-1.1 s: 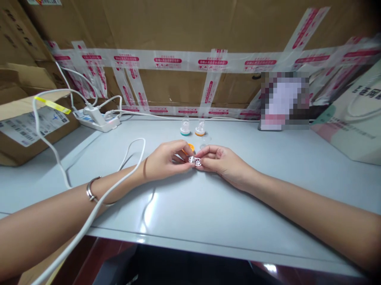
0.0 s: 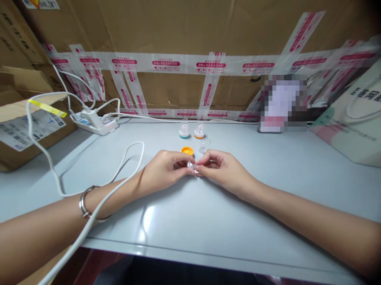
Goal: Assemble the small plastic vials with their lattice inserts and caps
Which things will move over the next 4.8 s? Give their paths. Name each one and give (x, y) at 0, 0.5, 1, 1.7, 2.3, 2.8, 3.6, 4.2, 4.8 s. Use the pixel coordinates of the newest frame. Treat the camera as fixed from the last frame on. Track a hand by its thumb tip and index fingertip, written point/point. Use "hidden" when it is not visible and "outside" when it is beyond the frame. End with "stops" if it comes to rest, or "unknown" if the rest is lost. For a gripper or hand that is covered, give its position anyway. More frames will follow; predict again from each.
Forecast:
larger white lattice insert: (191, 166) (188, 160) (193, 163) (199, 164) (200, 163) (199, 162) (193, 162) (197, 155) (202, 151)
smaller white lattice insert: (196, 171) (204, 170) stops
orange round cap: (188, 151) (188, 151) (188, 151) (188, 151) (188, 151) (188, 151) (188, 151) (188, 149) (194, 170)
white round inner lid: hidden hidden hidden hidden hidden hidden hidden (188, 155) (196, 177)
left hand: (196, 171)/(199, 169) (191, 166)/(195, 160) (192, 166)/(195, 164) (196, 166)/(198, 162) (195, 165)/(200, 161) (190, 163)/(204, 159) (187, 156)/(189, 156) (190, 153)/(194, 146) (199, 179)/(201, 168)
right hand: (193, 170)/(201, 167) (197, 166)/(195, 168) (196, 165)/(193, 161) (200, 156)/(199, 159) (200, 155)/(197, 162) (198, 154)/(201, 162) (208, 157)/(206, 158) (204, 179)/(189, 171) (195, 182)/(194, 170)

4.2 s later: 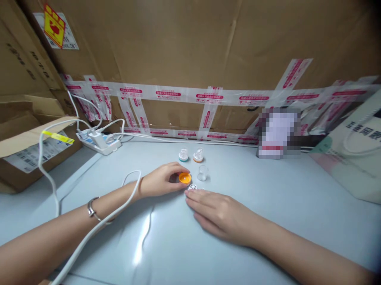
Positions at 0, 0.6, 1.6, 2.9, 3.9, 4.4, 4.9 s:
orange round cap: (185, 178) (189, 204) (179, 181) stops
white round inner lid: (185, 184) (191, 211) (191, 206) (192, 209) (194, 217) (188, 206) (188, 197)
left hand: (186, 184)/(191, 175) (193, 217)/(196, 203) (181, 188)/(187, 176) (191, 215)/(197, 203) (187, 221)/(198, 214) (182, 210)/(191, 204) (185, 204)/(192, 194)
right hand: (198, 216)/(185, 204) (190, 217)/(189, 202) (192, 219)/(189, 196) (198, 206)/(193, 205) (203, 221)/(200, 218) (214, 194)/(215, 198) (208, 186)/(210, 191)

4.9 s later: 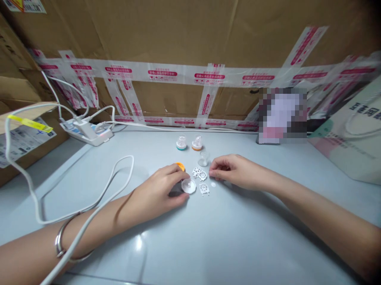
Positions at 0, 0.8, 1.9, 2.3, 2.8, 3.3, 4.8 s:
white round inner lid: (189, 185) (188, 189) (190, 188) (190, 189) (189, 190) (186, 190) (182, 190)
left hand: (185, 193)/(193, 182) (183, 184)/(187, 188) (180, 187)/(182, 190) (179, 184)/(183, 189) (190, 198)/(189, 184) (190, 199)/(185, 194) (177, 201)/(188, 190)
right hand: (209, 174)/(211, 178) (190, 195)/(184, 187) (193, 199)/(189, 188) (192, 196)/(188, 186) (195, 190)/(191, 187) (193, 194)/(189, 195) (220, 207)/(219, 209)

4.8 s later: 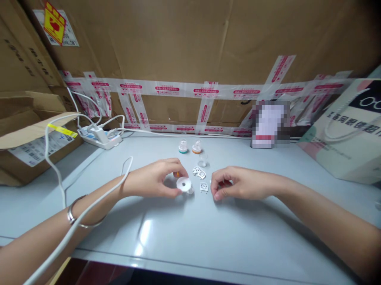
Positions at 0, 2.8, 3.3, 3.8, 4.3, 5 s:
white round inner lid: (184, 184) (175, 201) (175, 201) (175, 201) (175, 201) (178, 198)

